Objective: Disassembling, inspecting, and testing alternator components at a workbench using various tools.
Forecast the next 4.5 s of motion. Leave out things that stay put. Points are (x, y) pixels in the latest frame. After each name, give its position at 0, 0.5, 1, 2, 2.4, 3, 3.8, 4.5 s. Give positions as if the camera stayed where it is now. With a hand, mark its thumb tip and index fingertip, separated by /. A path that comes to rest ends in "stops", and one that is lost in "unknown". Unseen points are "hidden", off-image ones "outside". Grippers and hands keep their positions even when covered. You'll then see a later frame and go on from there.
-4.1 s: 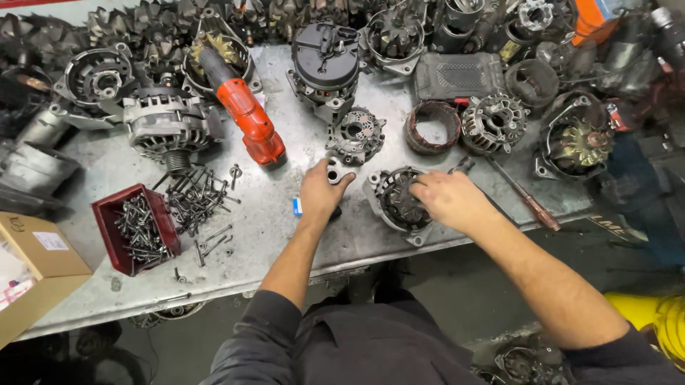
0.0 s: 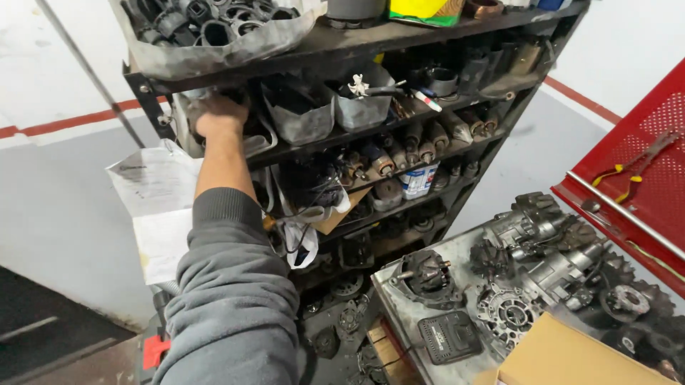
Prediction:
left hand: (233, 106)/(223, 114) (258, 122)/(234, 122) outside/(492, 345) outside outside outside unknown

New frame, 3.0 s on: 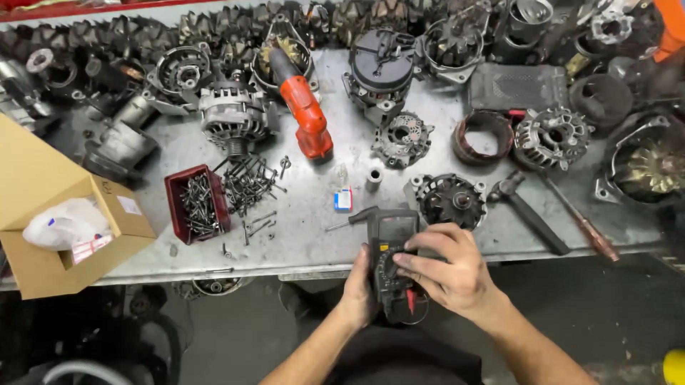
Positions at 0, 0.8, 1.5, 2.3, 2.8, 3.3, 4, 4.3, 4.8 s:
dark grey digital multimeter: (393, 257) (278, 219) (248, 211) (396, 238) (372, 252) (388, 275) (458, 241) (464, 246) (471, 234)
red test probe with lead: hidden hidden (540, 287) (558, 244) (438, 266) (418, 298) (445, 259) (457, 241) (479, 210)
black test probe with lead: hidden (433, 310) (522, 304) (543, 313) (438, 281) (457, 262) (485, 235) (498, 223) (501, 220)
left hand: (362, 253)/(399, 246) (334, 254)/(306, 207) (266, 219)/(252, 206) (412, 276)/(404, 244) (372, 266)/(373, 253) (377, 289)/(397, 276) (452, 264)/(458, 248) (452, 257)/(454, 243) (464, 257)/(456, 243)
right hand: (403, 273)/(398, 256) (421, 325)/(422, 325) (520, 312)/(524, 302) (550, 301)/(582, 285) (463, 329)/(462, 296) (440, 313)/(431, 328) (502, 238)/(495, 231) (529, 223)/(517, 221) (499, 219)/(497, 216)

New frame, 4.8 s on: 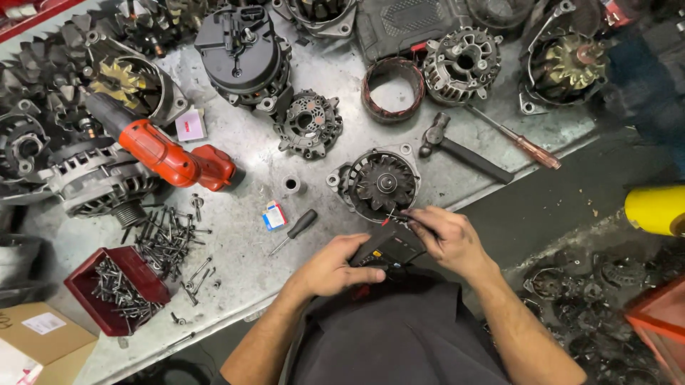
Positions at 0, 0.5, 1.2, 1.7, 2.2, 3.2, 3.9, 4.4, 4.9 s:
dark grey digital multimeter: (385, 249) (383, 242) (387, 234) (386, 233) stops
red test probe with lead: (386, 220) (378, 219) (379, 213) stops
black test probe with lead: (413, 219) (415, 206) (416, 203) (413, 202) stops
left hand: (382, 280)/(375, 262) (384, 270)/(372, 251) (388, 262)/(372, 244) (388, 260)/(373, 243) (386, 259)/(372, 243) stops
right hand: (410, 220)/(408, 215) (412, 211)/(408, 204) (412, 205)/(408, 201) stops

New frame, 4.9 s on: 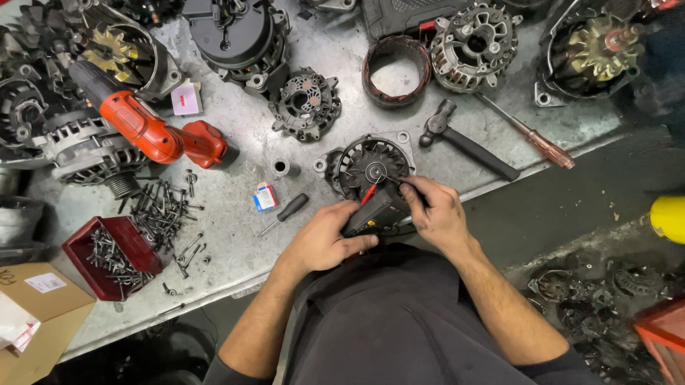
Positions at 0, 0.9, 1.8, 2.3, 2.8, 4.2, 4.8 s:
dark grey digital multimeter: (377, 214) (373, 215) (301, 256) (208, 306) (177, 321) (160, 328) (181, 322)
left hand: (373, 242)/(361, 223) (371, 244)/(360, 224) (301, 257)/(300, 243) (191, 298)/(227, 287) (163, 314)/(195, 316) (135, 348)/(161, 330) (187, 331)/(189, 318)
right hand: (404, 187)/(400, 185) (402, 187)/(397, 186) (329, 263)/(336, 250) (208, 328)/(207, 316) (173, 347)/(173, 336) (170, 341)/(186, 342) (194, 324)/(194, 308)

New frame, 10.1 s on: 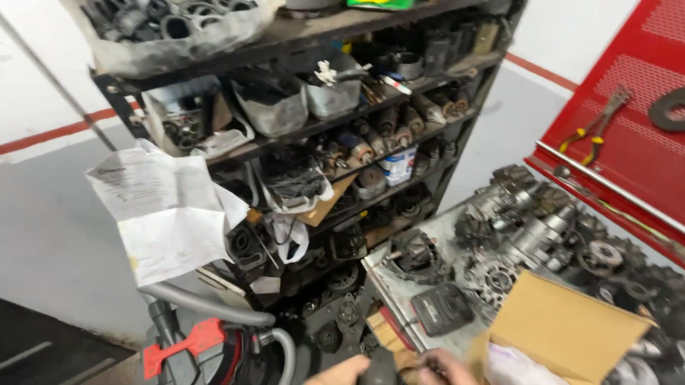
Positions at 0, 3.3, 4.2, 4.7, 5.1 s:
left hand: (373, 380)/(389, 382) outside outside outside outside
right hand: (411, 370)/(409, 363) outside outside outside outside

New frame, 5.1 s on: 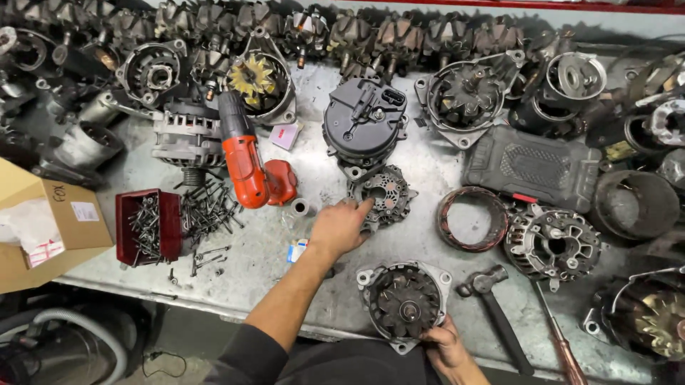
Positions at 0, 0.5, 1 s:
alternator front housing with dark rotor: (406, 304) (407, 299) (401, 237)
perforated alternator rear cover with rectifier: (380, 197) (338, 238) (335, 243)
left hand: (361, 233)/(365, 200) (327, 273)/(329, 239) (324, 287)/(325, 250)
right hand: (423, 336)/(414, 306) (429, 331)/(422, 299) (396, 273)/(405, 254)

